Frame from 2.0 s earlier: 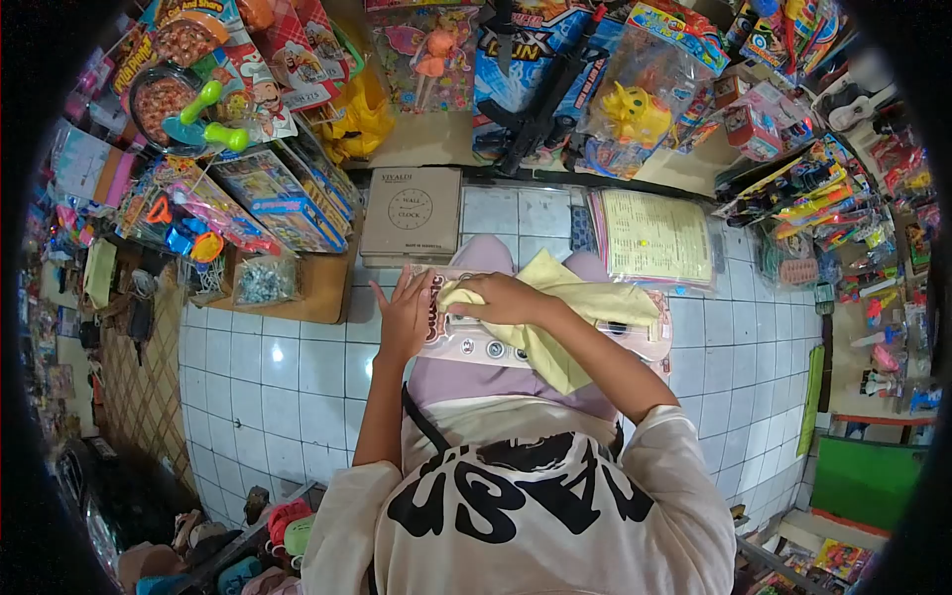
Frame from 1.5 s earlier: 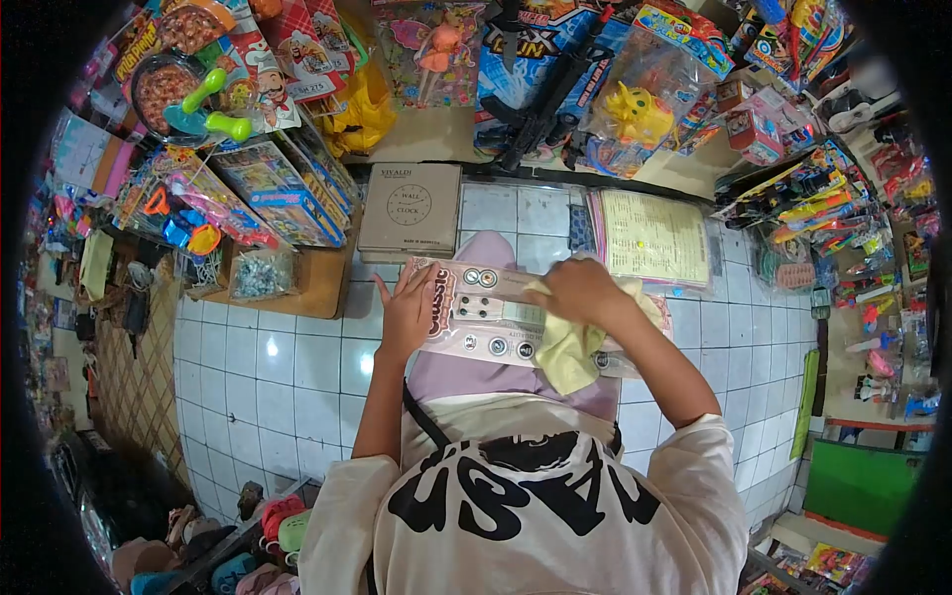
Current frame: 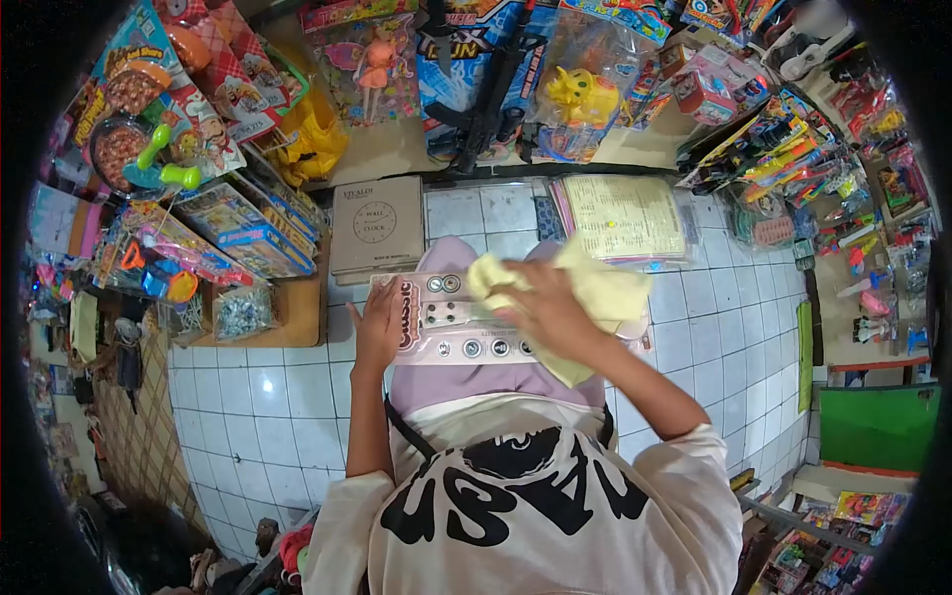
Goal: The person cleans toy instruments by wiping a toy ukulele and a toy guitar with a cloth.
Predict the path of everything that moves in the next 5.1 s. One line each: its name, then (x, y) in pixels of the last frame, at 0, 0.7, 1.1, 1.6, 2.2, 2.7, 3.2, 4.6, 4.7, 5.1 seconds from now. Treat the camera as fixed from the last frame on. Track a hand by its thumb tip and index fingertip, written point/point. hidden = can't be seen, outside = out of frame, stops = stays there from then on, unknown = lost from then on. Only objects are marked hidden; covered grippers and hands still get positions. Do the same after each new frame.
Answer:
pale yellow cloth: (573, 302) (614, 316) (592, 301) (562, 307) (732, 318) (609, 302) (610, 274) (591, 317) (592, 321) (634, 313)
right hand: (500, 316)/(497, 285) (628, 324)/(625, 309) (535, 358)/(532, 305) (624, 290)/(635, 274) (821, 354)/(825, 332) (575, 344)/(567, 297) (583, 293)/(569, 278) (558, 321)/(558, 281) (574, 318)/(577, 280) (666, 310)/(657, 294)

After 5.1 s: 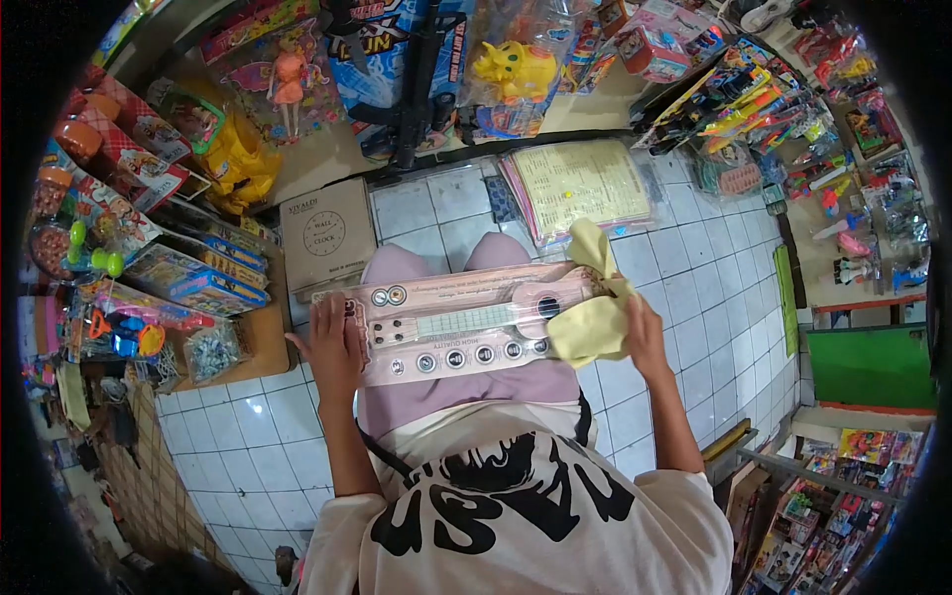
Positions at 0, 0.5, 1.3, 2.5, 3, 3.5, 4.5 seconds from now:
pale yellow cloth: (595, 305) (549, 297) (567, 303) (571, 298) (614, 307) (585, 305) (591, 329)
left hand: (350, 321)/(340, 294) (477, 341)/(466, 305) (476, 335)/(466, 304) stops
right hand: (631, 299)/(619, 279) (494, 308)/(494, 288) (536, 279)/(541, 285) (528, 334)/(525, 296) (616, 291)/(612, 290) (576, 271)/(574, 275) (582, 335)/(586, 305)

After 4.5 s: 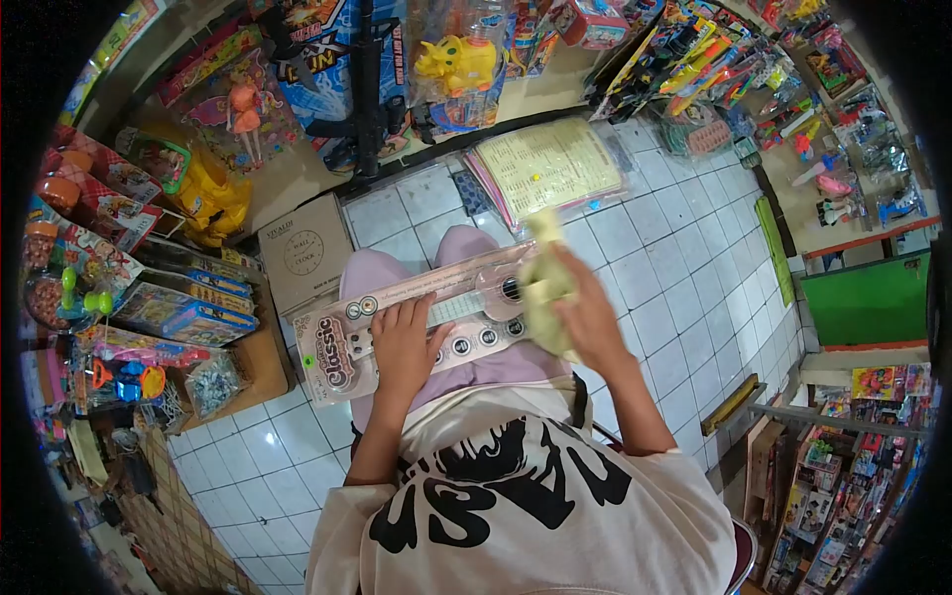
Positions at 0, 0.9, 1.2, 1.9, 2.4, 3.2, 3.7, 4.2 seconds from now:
pale yellow cloth: (547, 290) (595, 299) (657, 255) (365, 21) (330, 21) (327, 53) stops
packaged pink toy ukulele with green tag: (437, 315) (446, 312) (447, 312) (436, 310) (436, 310) (439, 312) (489, 182) (648, 43)
left hand: (449, 326)/(429, 296) (448, 325)/(430, 296) (449, 326)/(431, 298) (331, 138)/(300, 96) (299, 32)/(299, 32) (297, 269)/(298, 238) (337, 244)/(299, 215) (614, 34)/(605, 16)
right hand: (549, 302)/(550, 272) (608, 298)/(595, 267) (666, 255)/(668, 221) outside (397, 5)/(375, 28) (441, 339)/(398, 270) (533, 246)/(536, 146) (698, 103)/(697, 80)

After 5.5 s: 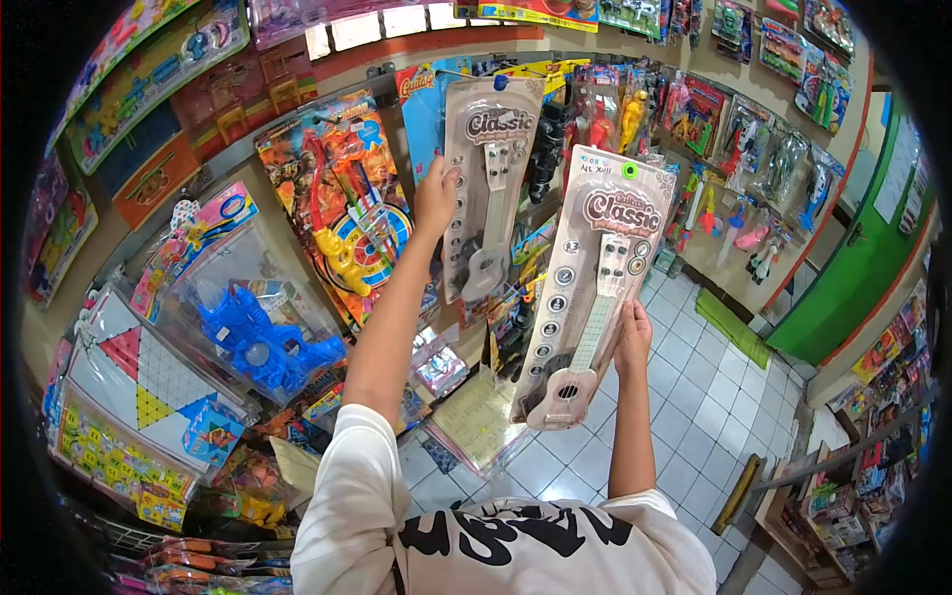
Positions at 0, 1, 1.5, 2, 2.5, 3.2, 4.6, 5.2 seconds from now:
packaged pink toy ukulele with green tag: (598, 290) (502, 284) (400, 351) (363, 376) (351, 387) (394, 390) (408, 373) (497, 215)
packaged pink toy ukulele with blue tag: (489, 190) (466, 344) (401, 402) (386, 428) (384, 439) (419, 441) (432, 423) (513, 258)
orange toy guitar on blue card: (427, 126) (427, 126) (427, 126) (448, 169) (454, 168) (486, 186) (596, 189) (740, 273)
left hand: (456, 168)/(446, 163) (432, 326)/(429, 324) (370, 391)/(367, 377) (346, 422)/(345, 413) (341, 434)/(342, 423) (378, 434)/(378, 428) (385, 423)/(386, 414) (479, 231)/(480, 224)
right hand: (629, 303)/(618, 296) (569, 295)/(560, 295) (464, 360)/(461, 363) (470, 253)/(462, 263) (483, 253)/(469, 261) (533, 279)/(521, 269) (572, 311)/(562, 290) (680, 385)/(676, 364)

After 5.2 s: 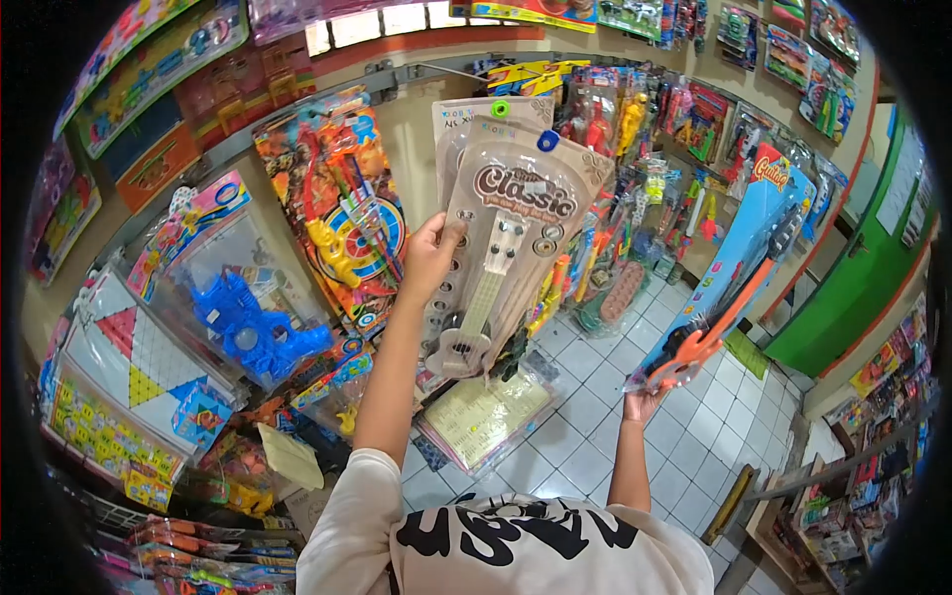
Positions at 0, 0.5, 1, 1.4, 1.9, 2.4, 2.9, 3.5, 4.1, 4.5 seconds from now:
packaged pink toy ukulele with green tag: (479, 208) (483, 186) (476, 183) (458, 171) (454, 171) (443, 174) stops
packaged pink toy ukulele with blue tag: (498, 253) (506, 223) (500, 219) (479, 200) (468, 198) (485, 201) (499, 202) (497, 201) (485, 182) (511, 176)
orange toy guitar on blue card: (732, 275) (732, 293) (708, 300) (702, 305) (691, 317) (674, 315) (685, 326) (680, 327) (678, 336) (571, 327)
left hand: (463, 224)/(465, 218) (476, 182)/(476, 178) (470, 177)/(471, 173) (452, 162)/(446, 159) (436, 174)/(425, 170) (451, 170)/(449, 170) (466, 173)/(460, 177) (462, 170)/(457, 172) (450, 166)/(442, 167) (382, 275)/(413, 261)
right hand: (670, 390)/(667, 369) (671, 408)/(670, 387) (660, 411)/(657, 391) (659, 417)/(656, 396) (655, 426)/(651, 406) (648, 424)/(642, 406) (653, 437)/(649, 416) (648, 438)/(643, 419) (646, 448)/(642, 430) (600, 450)/(592, 427)

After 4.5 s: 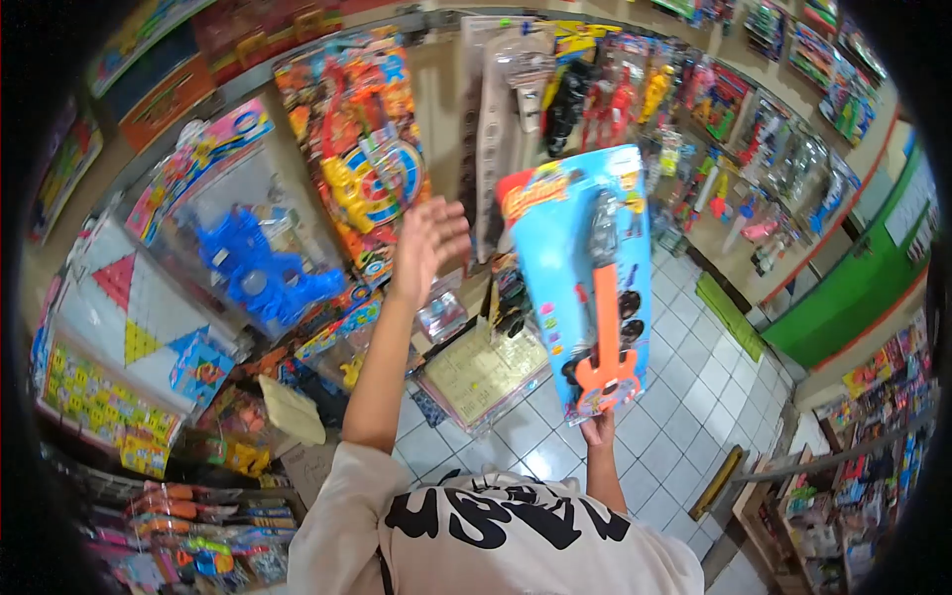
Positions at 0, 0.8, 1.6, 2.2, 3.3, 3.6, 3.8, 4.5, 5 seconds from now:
pale yellow cloth: (292, 409) (292, 409) (292, 409) (292, 409) (371, 545) (379, 548) (385, 542) (364, 543) (353, 542)
orange toy guitar on blue card: (592, 283) (377, 486) (385, 532) (368, 539) (387, 530) (375, 539) (372, 541) (382, 535) (379, 542)
left hand: (410, 213)/(440, 202) (292, 519)/(304, 514) (323, 544)/(325, 541) (350, 533)/(337, 522) (352, 542)/(344, 530) (335, 545)/(335, 534) (376, 552)/(372, 542) (379, 549)/(367, 535) (361, 555)/(356, 547)
right hand: (610, 411)/(601, 387) (470, 452)/(466, 436) (448, 506)/(464, 492) (313, 450)/(313, 429) (379, 547)/(363, 528) (380, 573)/(364, 561) (400, 532)/(394, 514) (417, 524)/(414, 518) (393, 511)/(393, 506)

